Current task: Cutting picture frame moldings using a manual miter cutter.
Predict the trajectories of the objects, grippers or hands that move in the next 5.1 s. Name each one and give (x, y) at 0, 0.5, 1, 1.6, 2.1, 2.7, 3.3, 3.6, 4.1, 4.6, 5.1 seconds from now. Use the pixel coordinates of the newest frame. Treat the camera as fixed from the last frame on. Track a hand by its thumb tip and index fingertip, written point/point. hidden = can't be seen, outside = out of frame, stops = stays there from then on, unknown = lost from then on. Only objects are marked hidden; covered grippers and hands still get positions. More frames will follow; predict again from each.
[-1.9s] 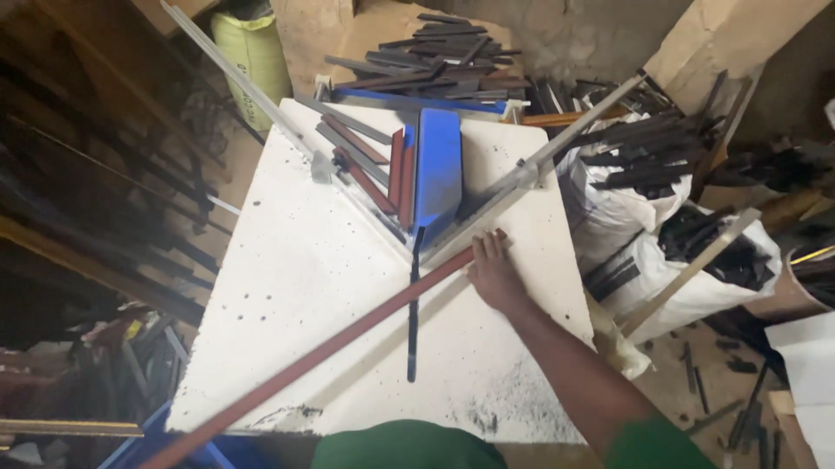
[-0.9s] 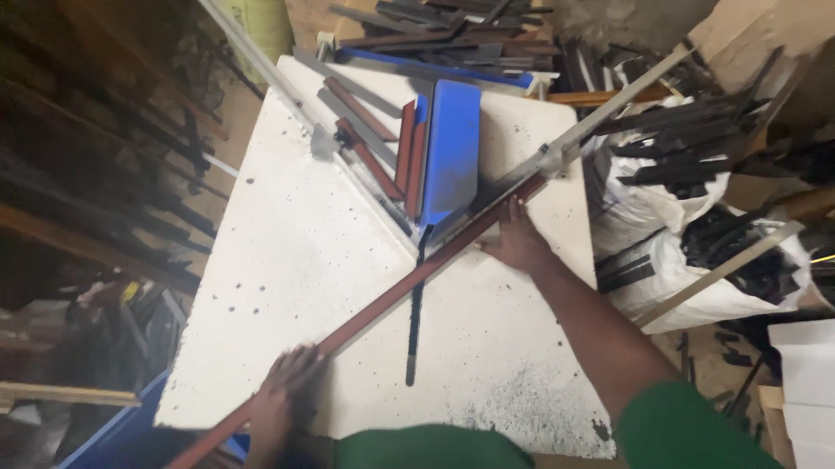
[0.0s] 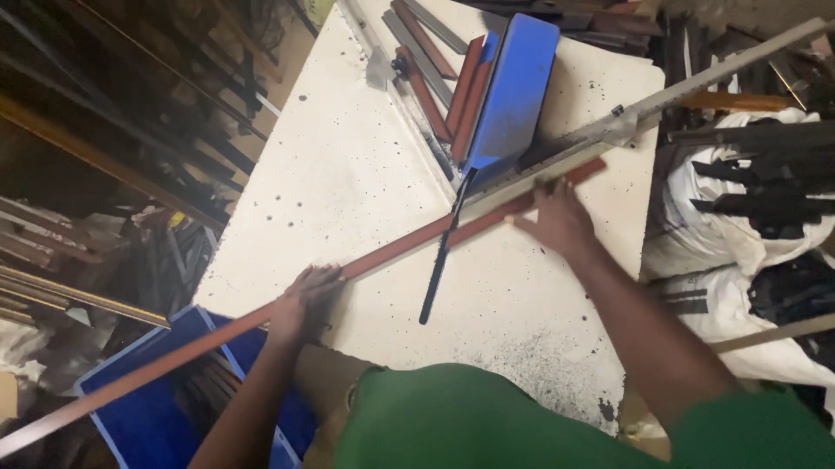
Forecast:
long red-brown molding strip: (235, 328) (236, 340) (207, 360) (323, 315) (352, 287) (298, 306) (221, 346) (270, 350) (375, 282) (308, 302) (234, 337)
short red-brown molding piece: (524, 203) (545, 319) stops
short red-brown molding piece: hidden hidden hidden hidden hidden hidden (515, 240) (524, 318) (534, 321) stops
left hand: (325, 295)/(342, 278) (322, 307)/(341, 289) (341, 300)/(354, 286) (433, 287)/(449, 272) (299, 334)/(309, 302) (314, 310)/(332, 289) (316, 310)/(330, 287) (364, 313)/(377, 295) (328, 330)/(347, 303) (314, 313)/(330, 289) (318, 312)/(335, 285)

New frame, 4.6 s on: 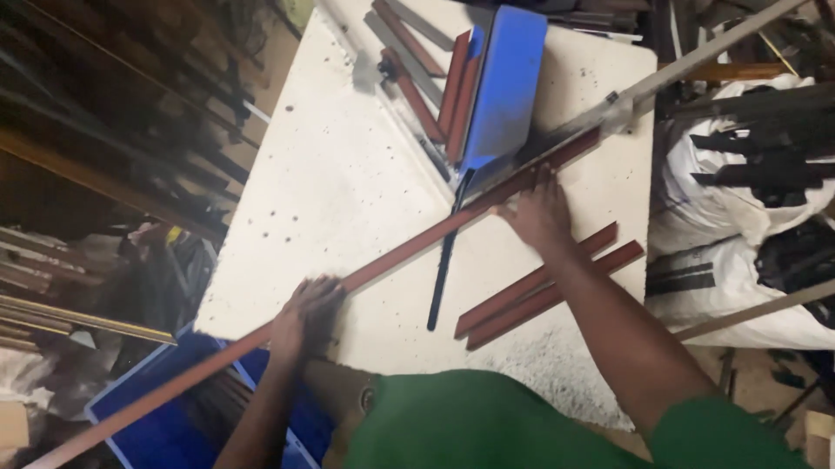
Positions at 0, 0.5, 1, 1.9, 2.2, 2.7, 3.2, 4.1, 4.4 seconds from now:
long red-brown molding strip: (320, 301) (249, 339) (343, 335) (322, 301) (317, 303) (279, 353) (377, 290) (309, 298) (252, 348)
short red-brown molding piece: hidden (527, 202) (555, 308) stops
left hand: (326, 311)/(340, 286) (329, 310)/(345, 282) (416, 293)/(426, 278) (318, 309)/(334, 286) (325, 301)/(338, 291) (370, 307)/(380, 296) (361, 325)/(375, 307) (302, 297)/(344, 280) (327, 309)/(347, 293)
right hand: (491, 210)/(534, 170) (492, 233)/(520, 185) (450, 298)/(473, 258) (491, 211)/(537, 165) (490, 211)/(531, 172) (487, 294)/(505, 261) (502, 219)/(521, 196) (496, 203)/(541, 159) (495, 264)/(509, 226)

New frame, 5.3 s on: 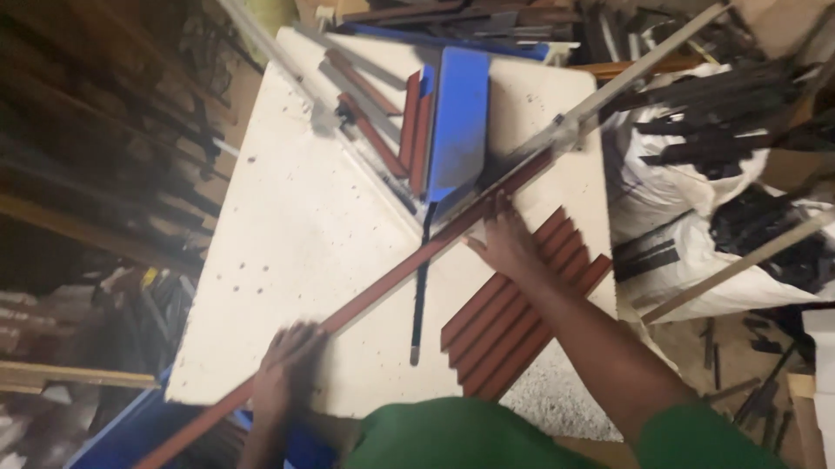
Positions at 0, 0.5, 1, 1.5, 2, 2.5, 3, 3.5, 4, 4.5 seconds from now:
long red-brown molding strip: (342, 315) (285, 336) (219, 398) (364, 321) (390, 282) (397, 264) (379, 312) (473, 235) (477, 217) (478, 221)
left hand: (310, 358)/(321, 327) (313, 326)/(327, 308) (316, 356)/(338, 322) (391, 313)/(395, 298) (324, 357)/(339, 317) (334, 325)/(345, 304) (374, 317)/(383, 296) (324, 312)/(315, 288) (285, 325)/(273, 299) (275, 328)/(269, 306)
right hand: (465, 238)/(490, 198) (462, 225)/(497, 193) (465, 286)/(482, 253) (456, 261)/(472, 235) (466, 241)/(497, 204) (467, 228)/(499, 198) (446, 302)/(465, 263) (474, 252)/(487, 227) (467, 234)/(491, 217) (482, 238)/(494, 232)

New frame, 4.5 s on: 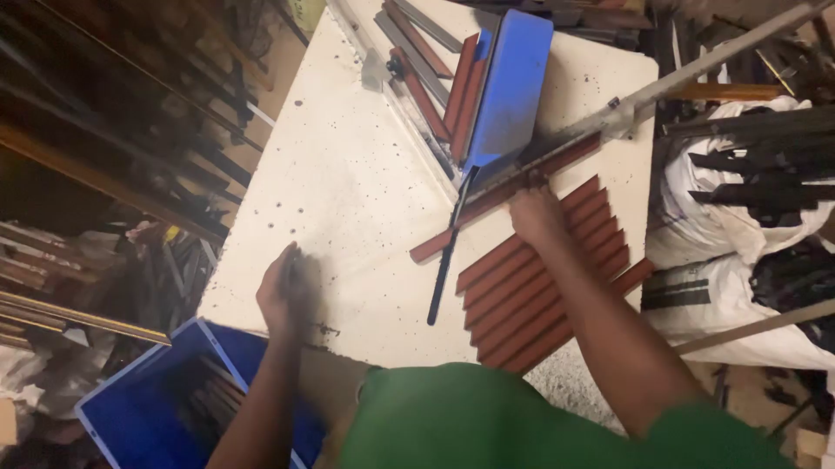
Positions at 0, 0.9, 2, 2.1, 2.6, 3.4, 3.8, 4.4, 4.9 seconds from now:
long red-brown molding strip: (508, 194) (438, 213) (415, 151) (415, 148) (385, 171) (273, 303) stops
short red-brown molding piece: (528, 234) (528, 234) (528, 234) (528, 234) (517, 244) (410, 211) (410, 177) (402, 152) (319, 269)
left hand: (297, 270)/(293, 247) (410, 300)/(425, 285) (435, 186)/(417, 135) (436, 185)/(418, 132) (424, 211)/(405, 163) (428, 223)/(411, 196) (422, 203)/(415, 161) (427, 189)/(404, 138) (359, 296)/(348, 257)
right hand: (510, 212)/(522, 208) (519, 237)/(518, 222) (615, 289)/(614, 275) (616, 294)/(616, 279) (572, 199)/(558, 184) (525, 264)/(526, 250) (604, 299)/(603, 286) (581, 246)/(579, 232) (594, 228)/(584, 212)

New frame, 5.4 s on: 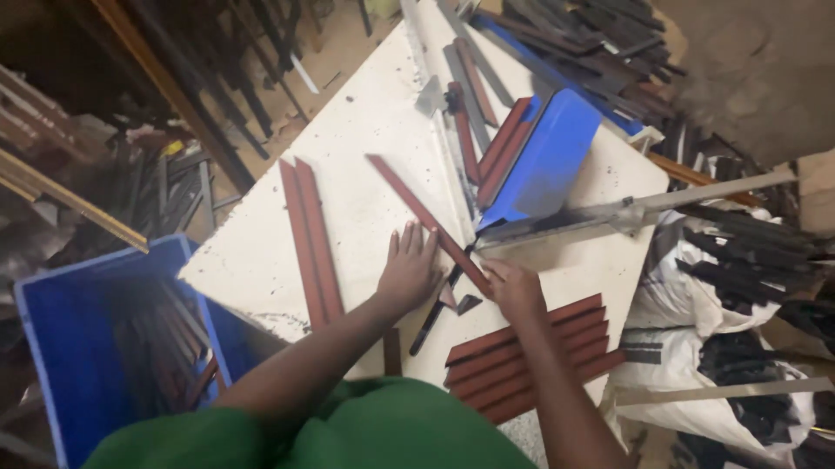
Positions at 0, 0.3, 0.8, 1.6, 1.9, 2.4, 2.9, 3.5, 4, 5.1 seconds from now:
short red-brown molding piece: (526, 345) (526, 345) (526, 345) (526, 345) (526, 345) (526, 345) (526, 345) (533, 342) (452, 252) (462, 175)
short red-brown molding piece: (524, 330) (524, 330) (524, 330) (540, 323) (468, 272) (443, 212) (460, 186) (430, 197) (365, 240) (365, 240)
short red-brown molding piece: (431, 225) (443, 196) (457, 176) (345, 246) (336, 245) stops
left hand: (443, 271)/(436, 232) (441, 217)/(445, 185) (458, 221)/(458, 167) (373, 293)/(369, 247) (386, 294)/(381, 256) (450, 215)/(451, 188) (460, 226)/(456, 166) (437, 243)/(434, 197) (410, 282)/(404, 244) (458, 215)/(460, 160)
right hand: (491, 279)/(496, 269) (550, 328)/(553, 316) (588, 371)/(590, 360) (591, 305)/(580, 294) (540, 310)/(541, 288) (601, 394)/(617, 376) (608, 401)/(628, 383) (592, 321)/(582, 308) (519, 307)/(522, 294) (598, 379)/(604, 365)

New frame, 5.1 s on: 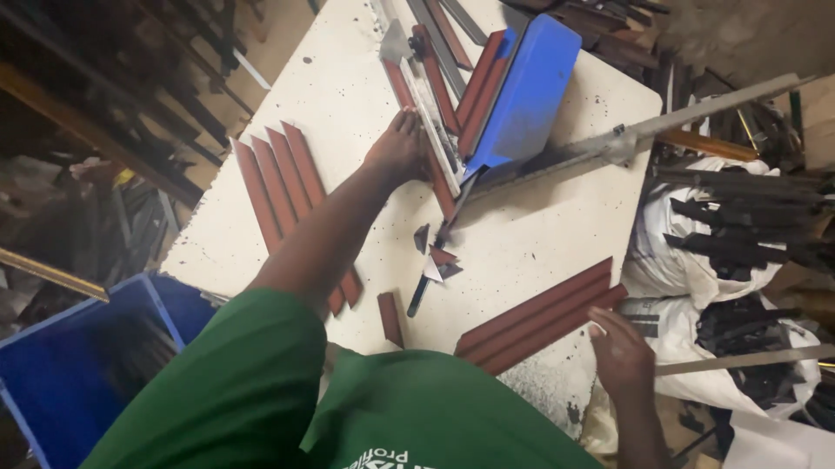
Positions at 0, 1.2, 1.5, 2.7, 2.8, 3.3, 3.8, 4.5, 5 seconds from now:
short red-brown molding piece: (551, 334) (551, 334) (551, 334) (551, 334) (551, 334) (551, 334) (551, 334) (547, 284) (401, 191)
short red-brown molding piece: (536, 322) (536, 322) (536, 322) (525, 260) (480, 241) (414, 189) (427, 149) (341, 169) (328, 190)
short red-brown molding piece: (532, 307) (422, 198) (429, 169) (335, 180) (322, 194) stops
short red-brown molding piece: (420, 141) (312, 211) stops
left hand: (429, 182)/(420, 123) (418, 213)/(412, 175) (421, 188)/(424, 142) (363, 225)/(349, 189) (379, 240)/(366, 205) (410, 199)/(411, 169) (430, 184)/(423, 127) (381, 209)/(367, 167) (416, 216)/(404, 181)
right hand: (592, 324)/(596, 309) (525, 300)/(536, 277) (587, 349)/(606, 328) (574, 297)/(573, 276) (542, 285)/(543, 267) (595, 345)/(608, 322) (615, 335)/(629, 315) (597, 308)/(595, 286) (523, 301)/(533, 274)

